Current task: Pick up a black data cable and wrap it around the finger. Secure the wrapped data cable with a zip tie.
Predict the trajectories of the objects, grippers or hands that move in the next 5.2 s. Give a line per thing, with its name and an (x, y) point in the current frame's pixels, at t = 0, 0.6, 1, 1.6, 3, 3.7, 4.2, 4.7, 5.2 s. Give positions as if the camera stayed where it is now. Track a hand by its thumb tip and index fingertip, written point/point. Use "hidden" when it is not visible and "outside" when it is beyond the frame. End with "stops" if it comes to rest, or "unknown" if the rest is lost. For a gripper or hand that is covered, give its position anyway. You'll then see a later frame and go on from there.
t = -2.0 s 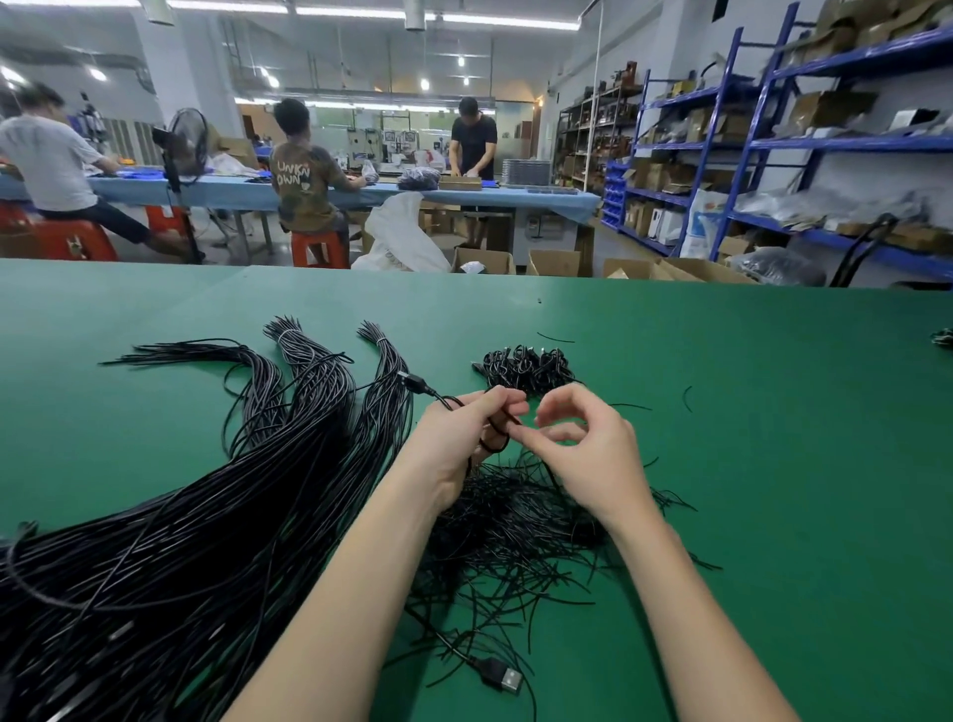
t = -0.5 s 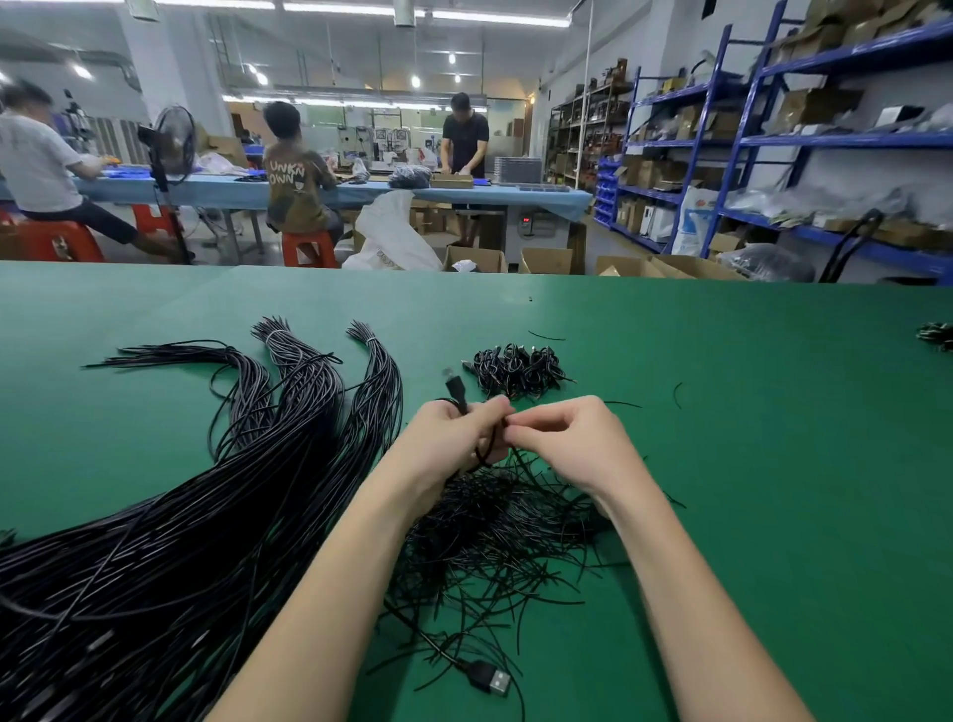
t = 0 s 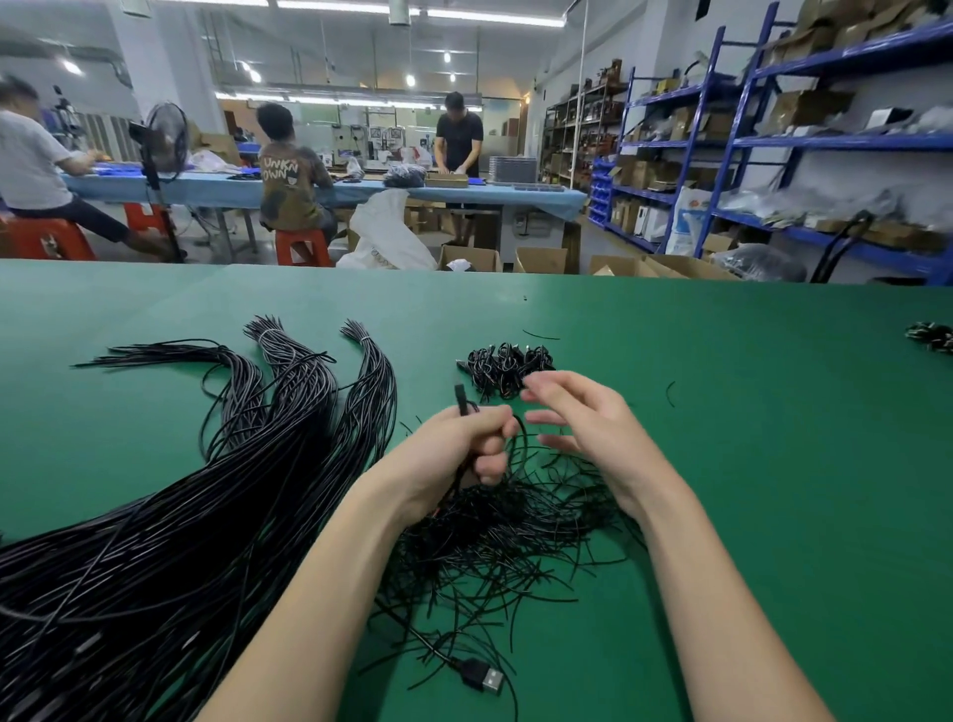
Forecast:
black USB data cable: (488, 439) (515, 440) (511, 447) (510, 442) (494, 434) (487, 426) (485, 422) (484, 418) (505, 417)
thin black tie: hidden hidden hidden hidden hidden hidden (532, 455) (539, 399) (512, 423)
left hand: (514, 410)/(509, 433) (514, 412)/(512, 441) (506, 402)/(530, 420) (533, 428)/(537, 450) (509, 430)/(512, 434) (496, 427)/(497, 431) (492, 424)/(493, 427) (490, 421)/(488, 420) (510, 416)/(508, 411)
right hand: (524, 376)/(518, 381) (509, 387)/(512, 399) (516, 407)/(511, 405) (495, 396)/(502, 419) (518, 498)/(526, 489) (529, 488)/(529, 478) (537, 454)/(536, 456) (548, 404)/(542, 395) (510, 423)/(512, 429)

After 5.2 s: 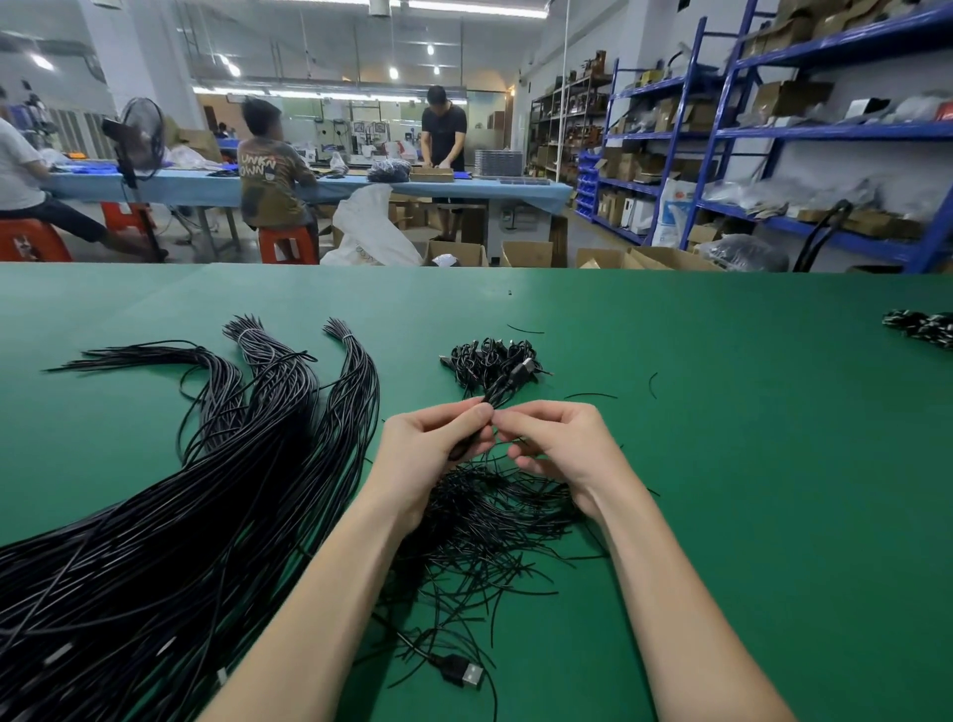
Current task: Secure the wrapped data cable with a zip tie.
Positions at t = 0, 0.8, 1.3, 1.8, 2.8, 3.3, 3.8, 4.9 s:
black USB data cable: (484, 412) (496, 419) (499, 420) (513, 447) (504, 457) (530, 439) (522, 445) (521, 427)
thin black tie: (491, 418) (499, 426) (497, 429) (509, 452) (510, 445) (516, 441) (522, 436) (523, 419)
left hand: (489, 412)/(487, 407) (500, 409)/(500, 414) (497, 421)/(503, 414) (509, 441)/(519, 441) (509, 436)/(513, 438) (530, 418)/(537, 431) (526, 440)/(528, 451) (517, 415)/(532, 434)
right hand: (489, 418)/(491, 424) (492, 425)/(497, 433) (501, 448)/(491, 447) (509, 473)/(503, 465) (509, 451)/(511, 452) (532, 433)/(529, 439) (529, 430)/(528, 435) (530, 415)/(532, 418)

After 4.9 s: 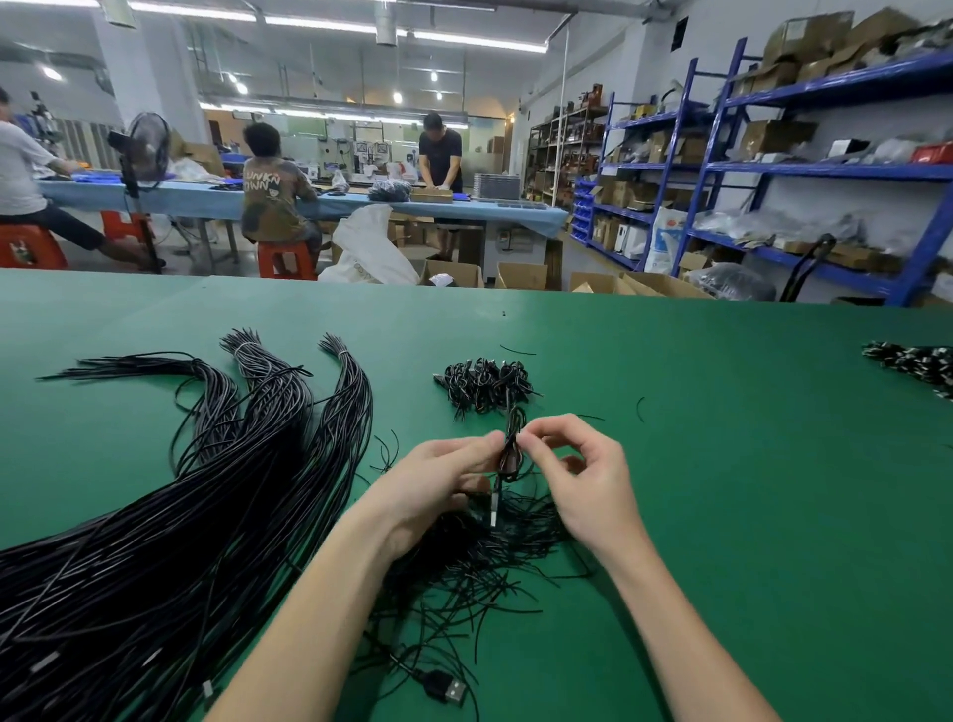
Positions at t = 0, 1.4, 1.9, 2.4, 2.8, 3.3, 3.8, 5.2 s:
black USB data cable: (509, 447) (514, 452) (514, 451) (519, 454) (499, 443) (508, 457) (501, 449) (496, 429)
thin black tie: (512, 439) (517, 444) (527, 451) (523, 448) (504, 439) (516, 458) (510, 441) (509, 424)
left hand: (506, 435)/(520, 454) (524, 453)/(518, 448) (522, 462)/(513, 451) (521, 463)/(525, 455) (506, 442)/(504, 437) (509, 459)/(507, 455) (504, 455)/(509, 453) (506, 440)/(504, 435)
right hand: (519, 435)/(520, 439) (523, 442)/(527, 445) (526, 448)/(521, 458) (525, 450)/(527, 457) (508, 438)/(509, 437) (510, 461)/(514, 470) (517, 434)/(518, 452) (516, 421)/(516, 435)

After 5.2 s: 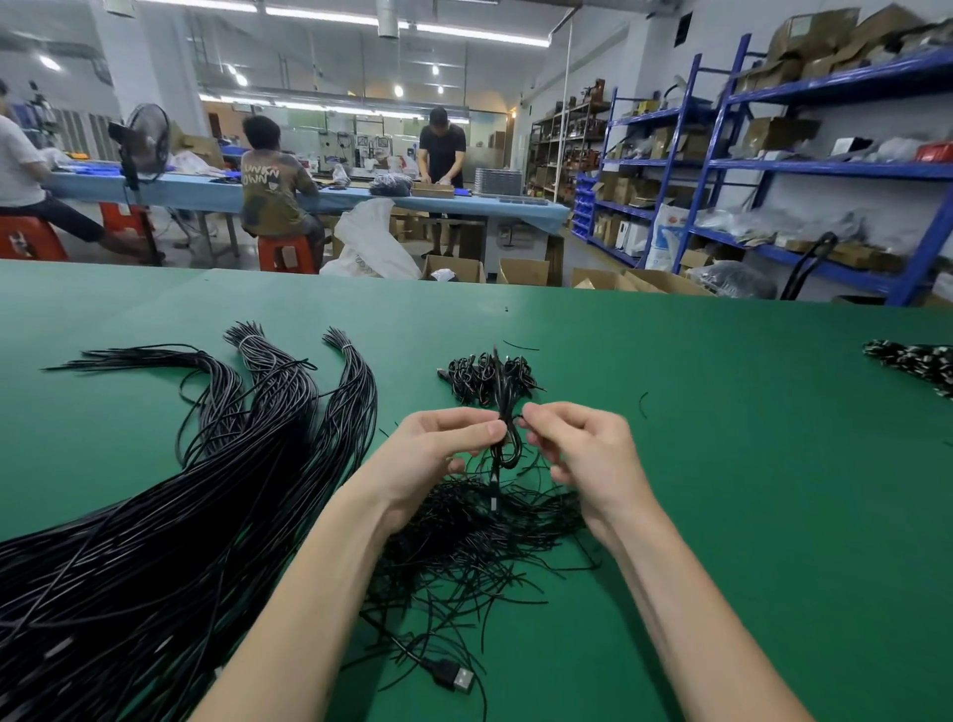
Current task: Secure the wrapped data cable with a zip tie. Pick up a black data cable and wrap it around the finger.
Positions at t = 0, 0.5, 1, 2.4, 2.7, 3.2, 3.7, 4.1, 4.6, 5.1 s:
black USB data cable: (505, 421) (490, 433) (494, 432) (508, 394) (510, 377) (518, 378) stops
black USB data cable: hidden hidden hidden hidden hidden hidden hidden hidden (343, 505) (401, 467)
left hand: (514, 432)/(512, 427) (497, 431)/(514, 435) (493, 436)/(502, 441) (466, 421)/(472, 414) (462, 424)/(471, 425) (471, 430)/(477, 437) (423, 442)/(422, 448) (351, 476)/(338, 468) (359, 441)/(365, 468) (399, 431)/(415, 464)
right hand: (524, 414)/(523, 428) (522, 419)/(517, 409) (504, 432)/(502, 441) (505, 393)/(511, 391) (511, 386)/(521, 370) (507, 401)/(500, 401) (491, 473)/(483, 474) (477, 476)/(468, 481) (458, 455)/(453, 453) (410, 449)/(402, 440)

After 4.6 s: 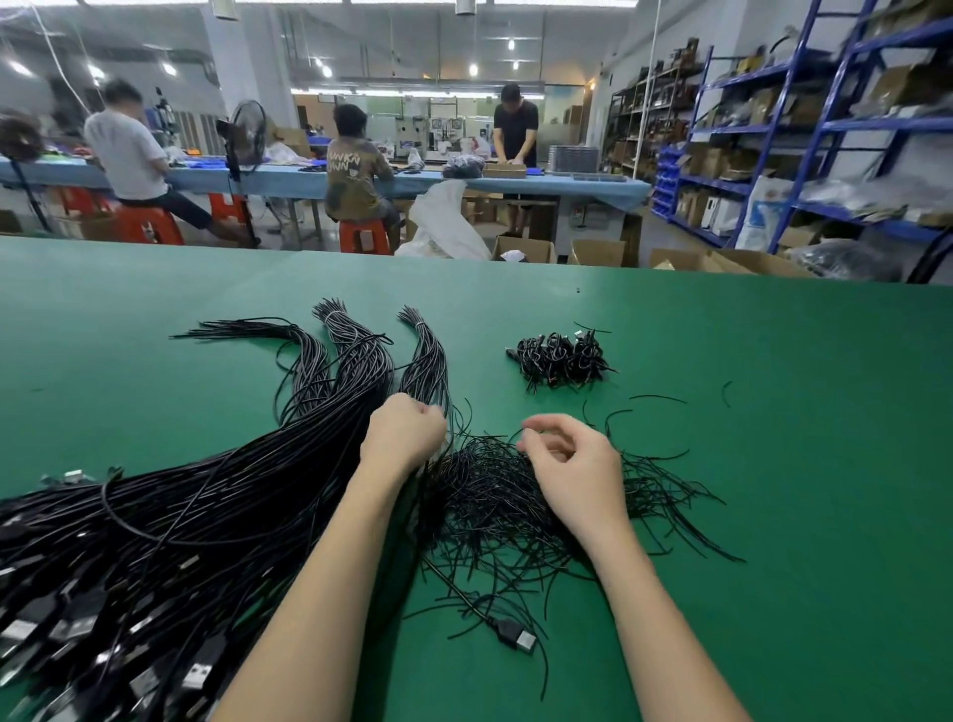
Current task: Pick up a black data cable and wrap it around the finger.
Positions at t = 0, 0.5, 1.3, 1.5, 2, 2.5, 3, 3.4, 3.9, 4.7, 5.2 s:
black USB data cable: (415, 469) (471, 437) (686, 417) (691, 428) (635, 456) (680, 417) (562, 416) (537, 426) (515, 442) (527, 389) (512, 423)
black USB data cable: hidden hidden (509, 483) (548, 533) (586, 554) stops
left hand: (431, 411)/(436, 436) (469, 403)/(484, 436) (484, 442)/(478, 442) (486, 445)/(483, 442) (652, 501)/(639, 516) (698, 465)/(710, 535) (497, 342)/(530, 332) (505, 342)/(566, 346) (484, 317)/(569, 325) (515, 337)/(568, 335) (530, 344)/(601, 393)
right hand: (526, 429)/(521, 427) (480, 420)/(473, 411) (676, 361)/(657, 303) (684, 356)/(680, 313) (664, 353)/(673, 333) (714, 306)/(697, 292) (651, 442)/(655, 458) (526, 444)/(523, 453) (519, 464)/(542, 530) (543, 390)/(545, 394) (561, 444)/(573, 455)

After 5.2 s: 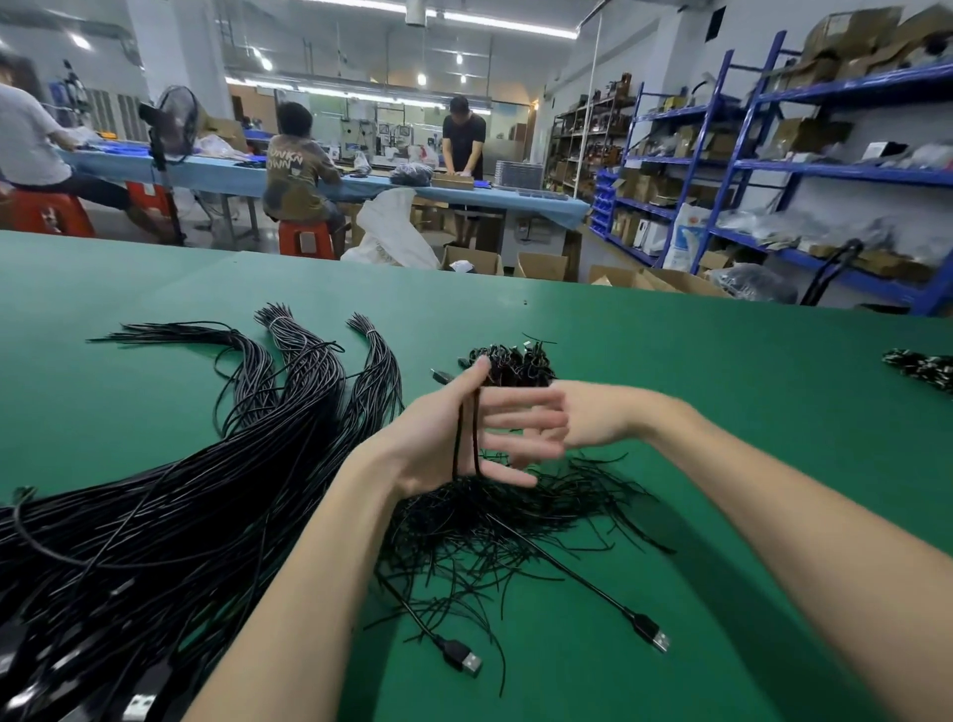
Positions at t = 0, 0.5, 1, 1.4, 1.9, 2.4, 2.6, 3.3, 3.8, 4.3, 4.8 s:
black USB data cable: (469, 432) (454, 397) (484, 449) (476, 425) (481, 429) (481, 428) (475, 427) (527, 440) (531, 446) (515, 438) (509, 436)
left hand: (488, 356)/(553, 402) (426, 338)/(486, 339) (508, 389)/(557, 454) (520, 421)/(530, 439) (518, 414)/(535, 432) (518, 406)/(525, 417) (511, 402)/(523, 418) (540, 420)/(535, 432) (548, 460)/(544, 453) (524, 416)/(521, 423) (520, 432)/(539, 440)
right hand: (515, 451)/(526, 462) (485, 408)/(485, 437) (530, 438)/(549, 452) (517, 413)/(507, 411) (526, 401)/(525, 390) (507, 431)/(502, 433) (538, 390)/(538, 399) (498, 385)/(503, 406) (497, 364)/(528, 404) (520, 422)/(519, 420) (510, 411)/(509, 414)

